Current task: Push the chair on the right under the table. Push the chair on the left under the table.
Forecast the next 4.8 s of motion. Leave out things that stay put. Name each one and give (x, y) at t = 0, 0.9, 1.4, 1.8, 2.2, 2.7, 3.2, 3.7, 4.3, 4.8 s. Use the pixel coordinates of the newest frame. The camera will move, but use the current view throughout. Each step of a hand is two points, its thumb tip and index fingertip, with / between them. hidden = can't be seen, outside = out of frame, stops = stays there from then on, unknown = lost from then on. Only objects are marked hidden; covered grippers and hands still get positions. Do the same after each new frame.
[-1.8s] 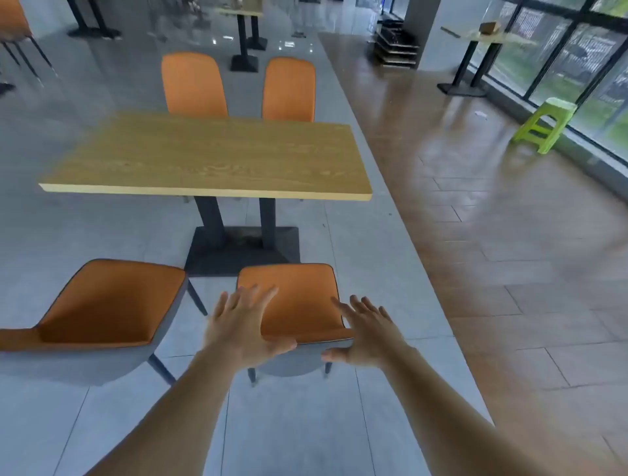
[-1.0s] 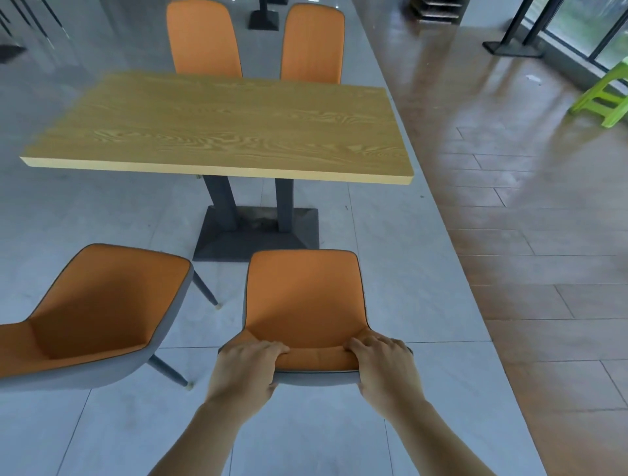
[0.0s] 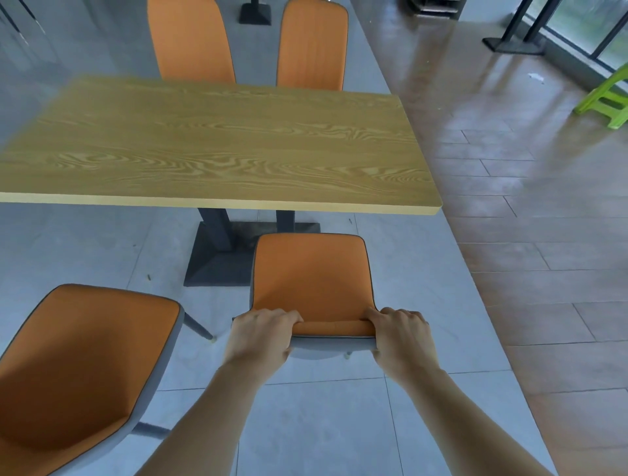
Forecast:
orange chair with grey back: (314, 292) (292, 301) stops
orange chair with grey back: (78, 383) (78, 383) (78, 383) (78, 383) (52, 390) (66, 368) (97, 317) (96, 295) (73, 297) (43, 287)
left hand: (289, 341)/(302, 318) (302, 356)/(285, 289) (17, 430)/(25, 327) outside outside outside outside outside outside outside
right hand: (388, 353)/(377, 338) (339, 364)/(360, 288) (77, 424)/(163, 328) outside outside outside (24, 388)/(22, 361) (53, 348)/(48, 327) (47, 356)/(49, 327) outside

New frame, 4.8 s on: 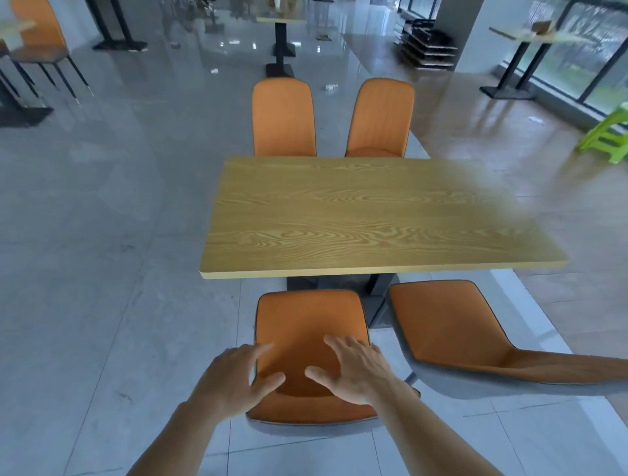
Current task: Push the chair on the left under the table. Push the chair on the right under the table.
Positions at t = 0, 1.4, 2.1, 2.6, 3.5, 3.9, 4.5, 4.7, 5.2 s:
orange chair with grey back: (284, 118) (284, 118) (284, 118) (284, 118) (284, 118) (284, 118) (292, 126) (294, 135) (296, 157)
left hand: (288, 374)/(274, 339) (146, 88)/(150, 80) (205, 49)/(220, 52) (270, 46)/(283, 44) (284, 64)/(295, 72) (279, 62)/(286, 66) (294, 87)/(291, 88) (300, 93)/(296, 93) (306, 105)/(301, 105)
right hand: (306, 365)/(326, 334) (160, 91)/(191, 95) (219, 64)/(241, 70) (276, 57)/(292, 69) (273, 71)/(266, 83) (270, 67)/(263, 76) (271, 92)/(276, 96) (274, 97)/(278, 100) (278, 109)/(281, 112)

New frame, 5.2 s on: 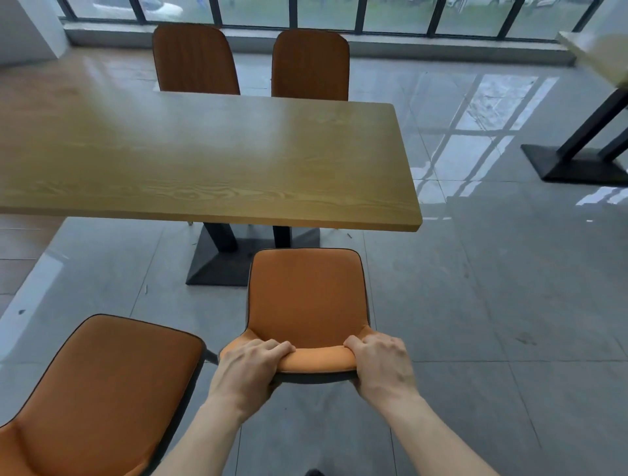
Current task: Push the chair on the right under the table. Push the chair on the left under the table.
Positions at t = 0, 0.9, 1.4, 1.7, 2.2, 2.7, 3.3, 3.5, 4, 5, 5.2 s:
orange chair with grey back: (308, 314) (310, 304) stops
orange chair with grey back: (93, 402) (93, 402) (93, 402) (93, 402) (93, 402) (93, 402) (83, 418) (101, 390) (131, 331) (136, 298) (136, 298)
left hand: (274, 390)/(292, 358) (279, 373)/(297, 336) (280, 365)/(297, 333) (288, 355)/(297, 308) (108, 403)/(115, 341) outside outside outside outside outside outside
right hand: (359, 377)/(350, 354) (363, 346)/(350, 329) (360, 346)/(349, 328) (329, 360)/(341, 317) (148, 415)/(200, 349) outside outside outside (67, 397)/(63, 360) (82, 333)/(79, 311) (86, 336)/(81, 308)

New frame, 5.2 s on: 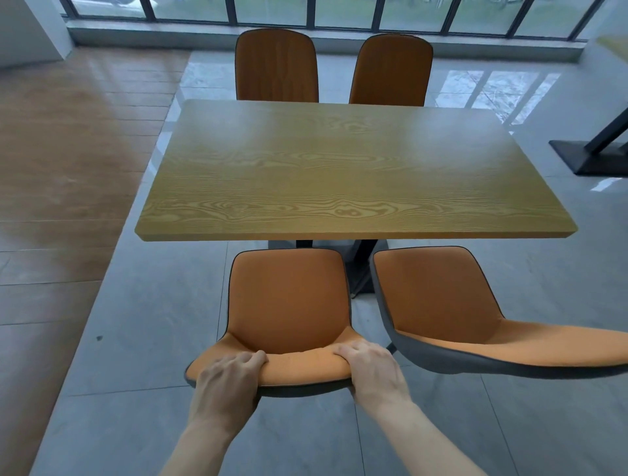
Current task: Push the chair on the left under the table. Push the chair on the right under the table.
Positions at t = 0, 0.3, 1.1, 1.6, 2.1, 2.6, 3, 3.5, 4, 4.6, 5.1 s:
orange chair with grey back: (451, 314) (451, 314) (451, 314) (451, 314) (450, 314) (453, 312) (447, 296) stops
orange chair with grey back: (289, 320) (288, 321) (309, 325) stops
left hand: (244, 405)/(260, 381) (248, 403)/(261, 382) (385, 402)/(369, 342) (593, 401)/(568, 339) (530, 368)/(552, 344) (538, 368)/(553, 346) (573, 369)/(539, 325) (390, 380)/(344, 315) outside outside (31, 42)/(36, 22)
right hand: (353, 371)/(333, 343) (359, 373)/(337, 342) (429, 392)/(439, 332) (620, 375)/(604, 323) (606, 375)/(589, 346) (602, 366)/(593, 336) (618, 368)/(583, 322) (430, 375)/(425, 298) (39, 402)/(103, 298) outside/(32, 135) (72, 67)/(115, 62)

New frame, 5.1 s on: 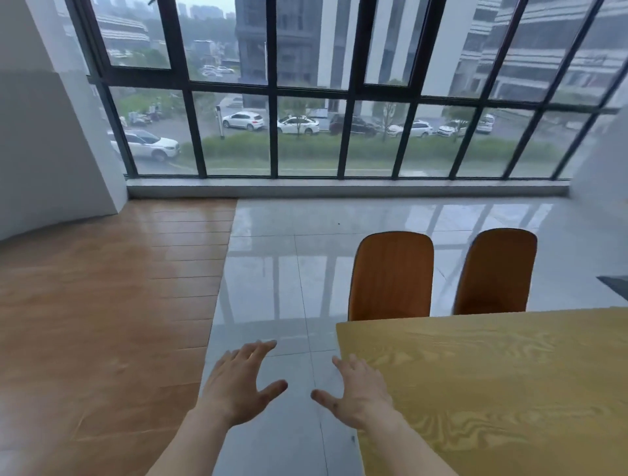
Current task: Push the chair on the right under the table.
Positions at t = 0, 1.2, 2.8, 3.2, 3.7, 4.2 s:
orange chair with grey back: (391, 277) (391, 277) hidden (408, 300) (411, 302) (409, 306)
left hand: (286, 378)/(274, 336) (367, 205)/(376, 198) unknown
right hand: (313, 389)/(336, 354) (381, 217)/(402, 233) unknown

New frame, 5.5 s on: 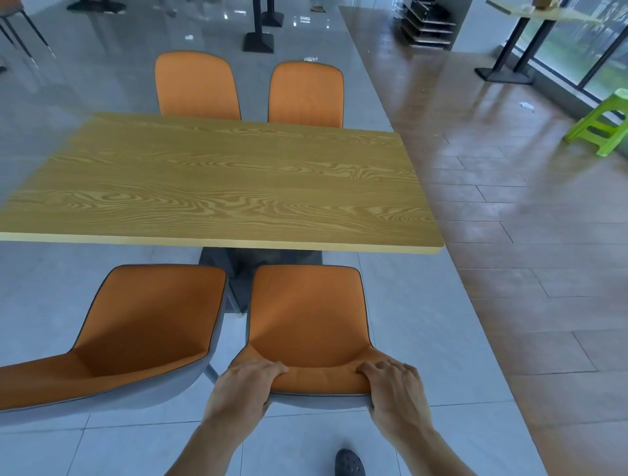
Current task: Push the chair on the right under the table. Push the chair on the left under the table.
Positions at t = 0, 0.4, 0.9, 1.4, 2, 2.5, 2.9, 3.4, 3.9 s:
left hand: (267, 391)/(291, 360) (273, 397)/(289, 362) (199, 379)/(197, 336) outside outside outside outside outside outside
right hand: (383, 412)/(365, 388) (372, 404)/(360, 377) (261, 374)/(289, 336) outside/(75, 363) (34, 426)/(73, 377) (71, 396)/(72, 372) (65, 412)/(68, 390) (73, 407)/(74, 385) (76, 407)/(80, 381)

